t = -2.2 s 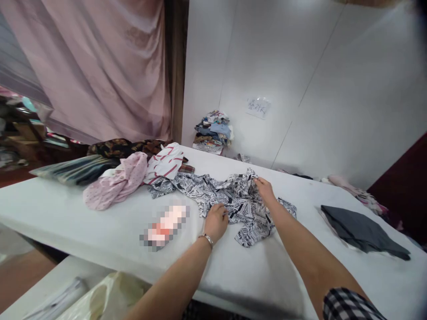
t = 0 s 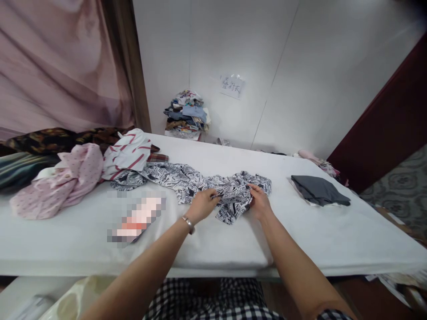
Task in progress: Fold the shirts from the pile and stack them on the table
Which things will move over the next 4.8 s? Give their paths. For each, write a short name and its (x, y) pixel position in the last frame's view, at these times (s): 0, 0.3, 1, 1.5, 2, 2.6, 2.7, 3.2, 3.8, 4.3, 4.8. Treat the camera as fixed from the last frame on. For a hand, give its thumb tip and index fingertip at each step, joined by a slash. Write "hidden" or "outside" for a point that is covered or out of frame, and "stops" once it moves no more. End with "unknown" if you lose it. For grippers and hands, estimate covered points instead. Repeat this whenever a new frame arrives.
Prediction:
black-and-white newspaper-print shirt: (215, 188) (213, 190) (214, 189) (216, 188) (217, 187) (219, 172) (223, 164) (227, 134) (236, 148) (246, 113) (223, 167)
left hand: (219, 197)/(217, 201) (211, 178)/(210, 183) (208, 180)/(208, 183) (209, 175)/(210, 181) (213, 170)/(213, 172) (211, 192)/(210, 190) (221, 193)/(216, 186) (245, 190)/(222, 168) (183, 119)/(185, 117) (200, 71)/(197, 77) (198, 150)/(195, 153)
right hand: (247, 189)/(248, 185) (242, 198)/(242, 191) (246, 196)/(246, 184) (247, 195)/(248, 184) (240, 181)/(238, 181) (252, 118)/(253, 117) (253, 99)/(254, 101) (285, 8)/outside (333, 111)/(343, 104) (337, 92)/(344, 89) (263, 153)/(267, 154)

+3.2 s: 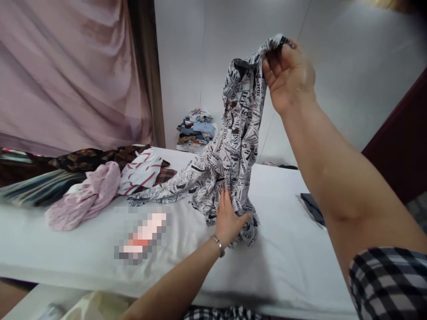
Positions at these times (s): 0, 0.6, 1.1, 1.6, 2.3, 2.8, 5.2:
black-and-white newspaper-print shirt: (230, 156) (238, 169) (248, 134) (229, 183) (226, 184) (236, 185) (230, 203)
left hand: (248, 211)/(226, 187) (189, 144)/(191, 140) (206, 102)/(204, 106) (205, 166)/(202, 169) (211, 202)/(212, 192) (220, 199)/(223, 193) (208, 233)/(213, 235)
right hand: (277, 51)/(287, 42) (339, 132)/(349, 126) (343, 113)/(350, 110) (269, 171)/(274, 172) (276, 197)/(268, 196) (349, 208)/(346, 210) (297, 190)/(300, 186)

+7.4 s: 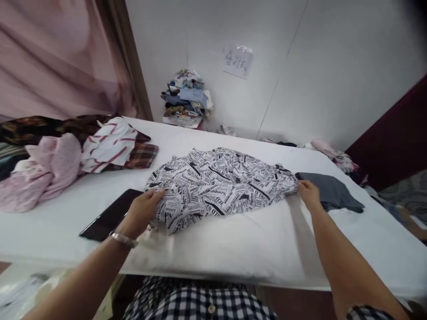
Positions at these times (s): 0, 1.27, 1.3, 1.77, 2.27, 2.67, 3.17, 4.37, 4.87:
black-and-white newspaper-print shirt: (215, 186) (214, 188) (214, 187) (219, 190) (224, 186) (222, 188) (212, 185) (217, 188) (216, 188)
left hand: (165, 188)/(164, 194) (177, 215)/(184, 214) (184, 212)/(190, 211) (231, 168)/(234, 166) (240, 162)/(245, 159) (245, 152)/(246, 151) unknown
right hand: (295, 184)/(292, 186) (268, 197)/(262, 193) (266, 195)/(261, 191) (260, 193)/(264, 186) (259, 191)/(262, 184) (259, 191)/(262, 183) (260, 190)/(263, 183) (275, 188)/(271, 186) (279, 193)/(275, 188)

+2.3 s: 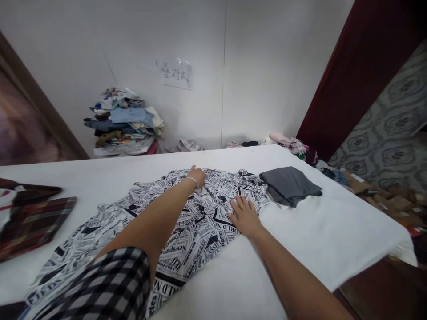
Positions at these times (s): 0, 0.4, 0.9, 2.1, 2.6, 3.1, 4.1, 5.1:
black-and-white newspaper-print shirt: (187, 222) (181, 228) (169, 228) (172, 233) (170, 236) (184, 225) (178, 234) (176, 230)
left hand: (201, 183)/(207, 178) (200, 174)/(201, 171) unknown
right hand: (229, 213)/(230, 201) (228, 213)/(230, 201) (229, 212)/(232, 200) (244, 203)/(241, 199) (250, 207)/(245, 201) (252, 207)/(249, 197) (202, 227)/(203, 212) (200, 227)/(202, 212)

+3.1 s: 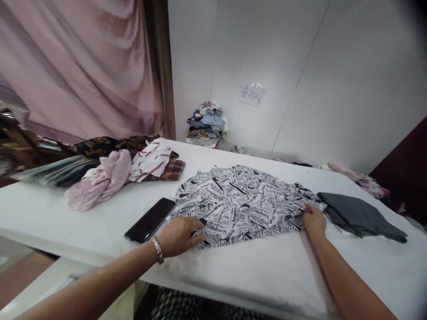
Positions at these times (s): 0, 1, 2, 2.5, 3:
right hand: (307, 212)/(303, 204) (257, 209)/(258, 200) stops

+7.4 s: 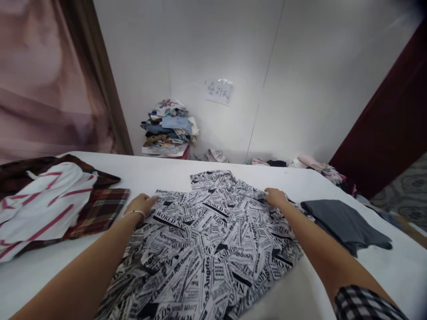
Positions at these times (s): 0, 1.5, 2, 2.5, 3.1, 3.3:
black-and-white newspaper-print shirt: (210, 238) (203, 249) (213, 267) (216, 273) (213, 268) (213, 263)
left hand: (156, 195)/(150, 200) (159, 193)/(156, 191) (153, 243)/(166, 216) (147, 287)/(150, 286) (224, 268)/(225, 255) (242, 248)/(242, 242)
right hand: (266, 194)/(263, 191) (281, 140)/(273, 141) (326, 187)/(329, 179) (345, 219)/(332, 213) (353, 223)/(342, 216) (358, 227)/(349, 220)

